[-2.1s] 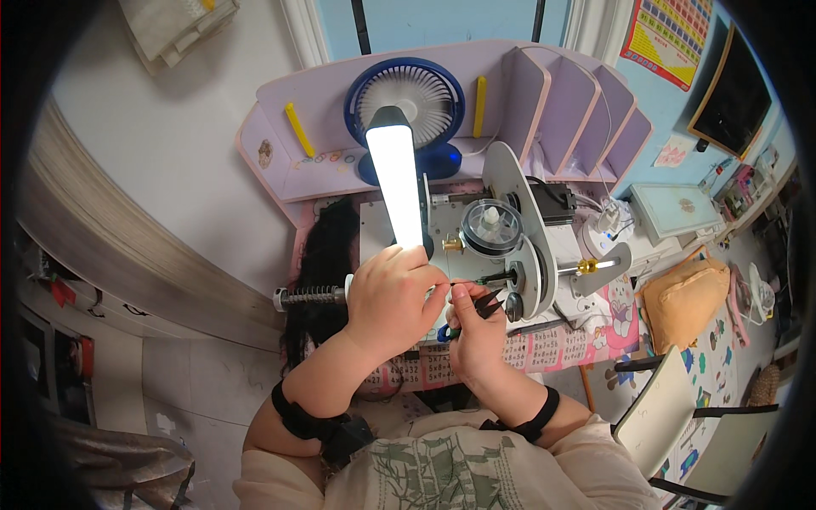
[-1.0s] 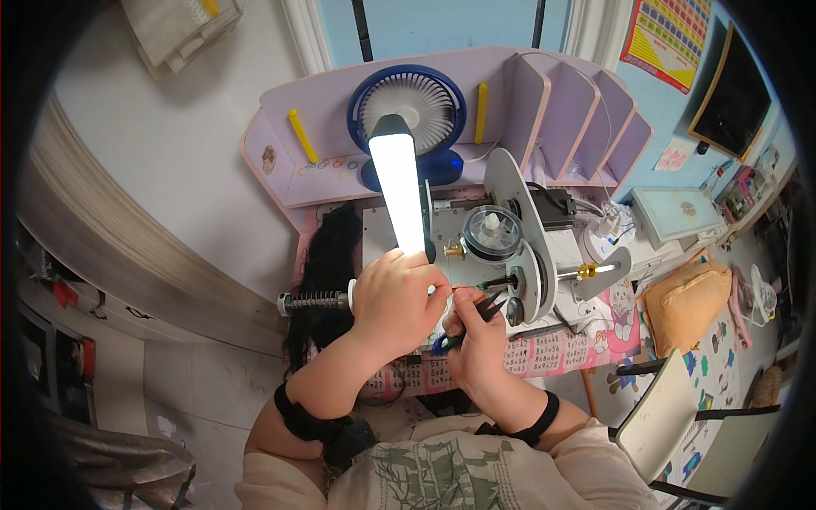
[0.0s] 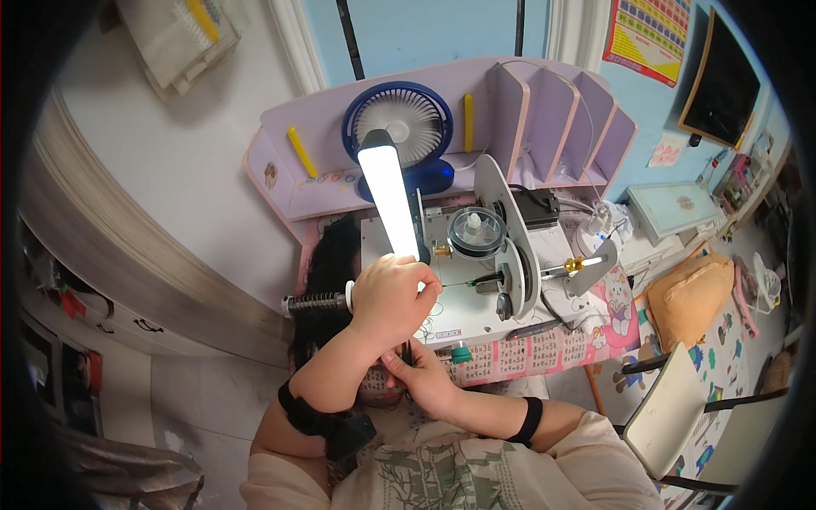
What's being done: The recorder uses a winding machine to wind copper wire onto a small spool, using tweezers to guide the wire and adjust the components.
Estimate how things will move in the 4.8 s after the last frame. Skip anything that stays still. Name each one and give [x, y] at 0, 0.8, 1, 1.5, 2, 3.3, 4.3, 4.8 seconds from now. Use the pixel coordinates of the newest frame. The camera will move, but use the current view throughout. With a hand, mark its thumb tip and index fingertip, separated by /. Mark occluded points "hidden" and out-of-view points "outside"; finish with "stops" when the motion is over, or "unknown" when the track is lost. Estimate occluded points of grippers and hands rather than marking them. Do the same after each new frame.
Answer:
thread snips with black blades: [408, 358] [399, 370] [399, 371] [408, 376] [515, 330] [472, 337] [464, 324] [465, 321]
thin strand of black hair: [408, 347] [394, 356] [392, 357] [398, 358] [441, 309] [403, 305] [446, 289] [447, 289]
right hand: [384, 351]/[377, 344] [374, 370]/[366, 350] [375, 370]/[371, 365] [386, 381]/[377, 351] [470, 333]/[476, 302] [447, 328]/[450, 329] [459, 292]/[455, 297] [460, 292]/[458, 295]

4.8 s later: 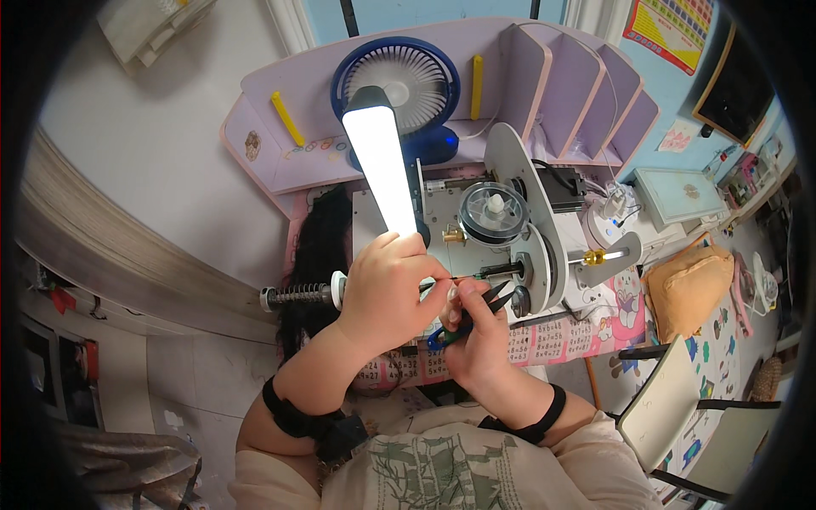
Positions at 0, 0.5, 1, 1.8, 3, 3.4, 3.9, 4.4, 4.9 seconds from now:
thread snips with black blades: [471, 316] [469, 305] [421, 342] [402, 364] [485, 308] [499, 377] [473, 313] [498, 340] [495, 338]
thin strand of black hair: [451, 279] [450, 278] [417, 330] [393, 349] [443, 282] [436, 277] [427, 286] [439, 290] [440, 291]
left hand: [442, 283]/[437, 279] [442, 283]/[436, 278] [443, 282]/[436, 279] [443, 282]/[436, 277] [419, 299]/[429, 279] [448, 286]/[456, 278] [449, 358]/[451, 358] [431, 342]/[413, 266] [436, 344]/[415, 264]
right hand: [466, 283]/[463, 286] [457, 277]/[458, 278] [393, 336]/[387, 318] [373, 366]/[364, 342] [465, 297]/[474, 278] [496, 344]/[483, 342] [451, 298]/[449, 292] [455, 337]/[457, 313] [454, 335]/[457, 320]

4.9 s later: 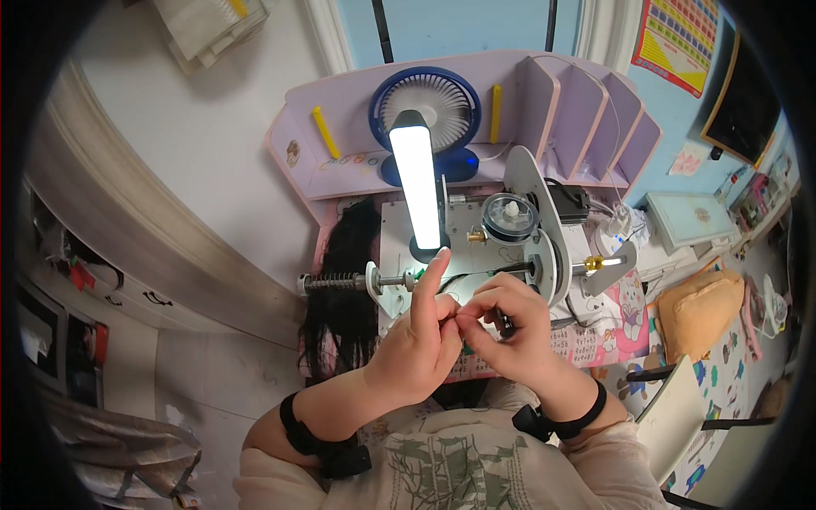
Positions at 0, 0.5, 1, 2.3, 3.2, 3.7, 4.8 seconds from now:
thread snips with black blades: [502, 324] [509, 312] [486, 313] [487, 307] [431, 345] [422, 355] [437, 395]
thin strand of black hair: [456, 279] [454, 278] [464, 278] [472, 277] [428, 324] [421, 330] [428, 343]
left hand: [451, 326]/[437, 253] [456, 319]/[432, 245] [452, 285]/[460, 263] [465, 280]/[459, 276] stops
right hand: [466, 320]/[470, 306] [471, 311]/[472, 308] [475, 285]/[475, 291] [479, 276]/[482, 285] [408, 335]/[397, 323] [397, 351]/[385, 335] [421, 397]/[421, 370]

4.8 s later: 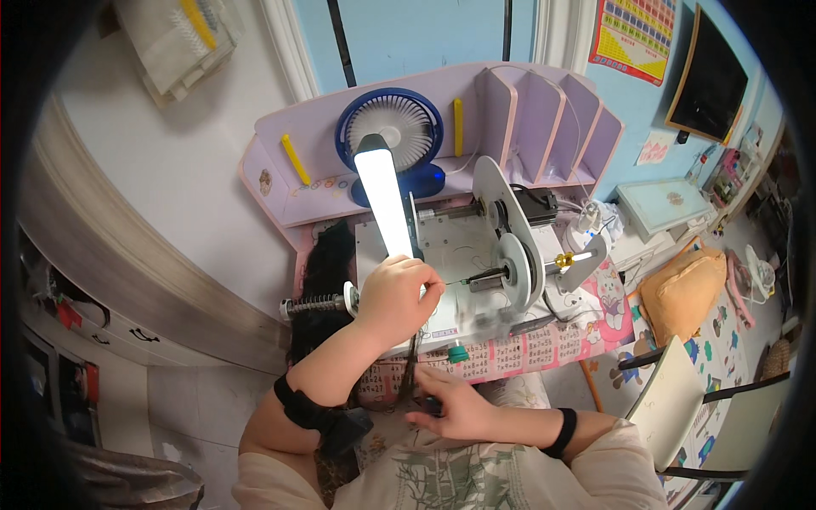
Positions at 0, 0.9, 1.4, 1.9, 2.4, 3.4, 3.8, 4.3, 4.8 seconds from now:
thread snips with black blades: [428, 404] [517, 235] [498, 219] [511, 261] [523, 308] [456, 278] [450, 277] [486, 373] [451, 264]
thin strand of black hair: [413, 354] [481, 275] [476, 278] [434, 302] [473, 280] [480, 278] [475, 280] stops
left hand: [440, 289]/[432, 289] [454, 283]/[429, 254] [457, 277]/[448, 261] [463, 287]/[459, 283] [469, 304]/[462, 300] [450, 290]/[447, 270] [444, 290]/[442, 291] [437, 316]/[452, 309] [449, 285]/[445, 276]
right hand: [413, 408]/[409, 381] [522, 244]/[499, 227] [498, 237]/[491, 205] [482, 272]/[459, 242] [502, 323]/[491, 286] [432, 276]/[435, 275] [428, 271]/[427, 275] [449, 371]/[454, 374] [430, 266]/[425, 269]

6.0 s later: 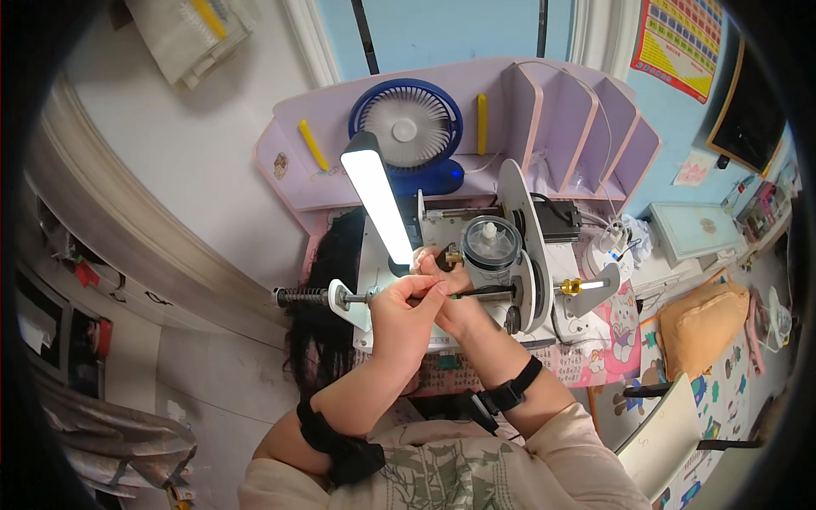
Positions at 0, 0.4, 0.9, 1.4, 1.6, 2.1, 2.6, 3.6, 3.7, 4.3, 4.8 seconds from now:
thread snips with black blades: [447, 261] [454, 339] [467, 369] [471, 341] [462, 303] [438, 294] [438, 295] [551, 328] [553, 329] [505, 368] [464, 335]
thin strand of black hair: [474, 292] [409, 306] [409, 306] [443, 305] [454, 309] [462, 315] [470, 319] [490, 288] [491, 288] [502, 306] [502, 306]
left hand: [441, 291]/[437, 281] [416, 363]/[415, 360] [413, 339]/[396, 315] [440, 313]/[437, 305] [443, 314]/[441, 309] [449, 316]/[446, 311] [451, 315]/[448, 313] [443, 302]/[455, 289] [442, 302]/[456, 289] [440, 362]/[444, 357] [409, 339]/[411, 335]
right hand: [428, 260]/[423, 263] [450, 313]/[442, 309] [450, 370]/[448, 358] [480, 356]/[441, 312] [482, 319]/[449, 274] [451, 296]/[450, 291] [455, 297]/[453, 295] [554, 346]/[553, 310] [555, 348]/[555, 313] [477, 370]/[468, 348] [459, 342]/[461, 333]

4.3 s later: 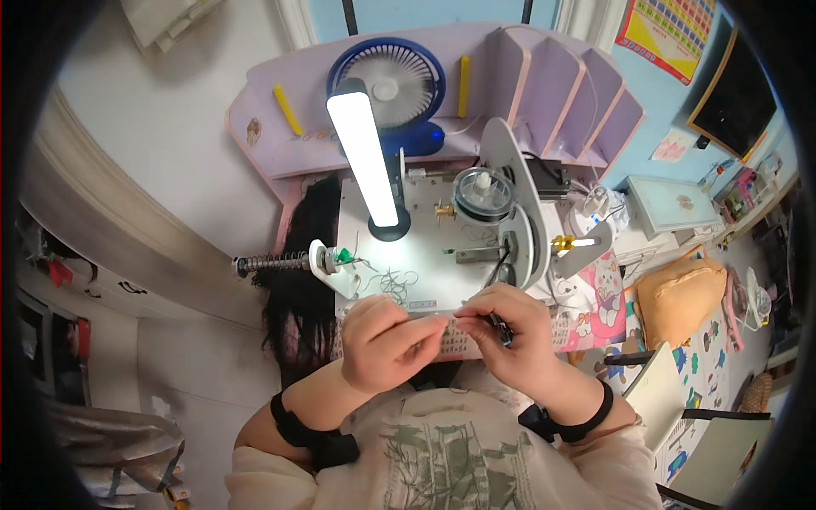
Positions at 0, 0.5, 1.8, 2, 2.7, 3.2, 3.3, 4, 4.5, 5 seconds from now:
thread snips with black blades: [502, 330] [449, 301] [450, 299] [450, 299] [456, 315] [549, 302] [562, 299] [622, 286] [549, 322] [545, 314]
left hand: [432, 327]/[439, 320] [393, 307]/[395, 303] [392, 313]/[399, 307] [393, 313]/[399, 307] [392, 321]/[397, 313] [419, 352]/[422, 310] [423, 351]/[419, 294] [420, 340]/[415, 292] [405, 328]/[414, 312] [374, 312]/[366, 291]
right hand: [472, 334]/[463, 310] [445, 308]/[447, 299] [444, 308]/[450, 300] [443, 307]/[449, 300] [456, 322]/[453, 310] [704, 340]/[707, 341] [697, 316]/[700, 318] [623, 283]/[624, 285] [543, 326]/[548, 301] [545, 321]/[549, 299]

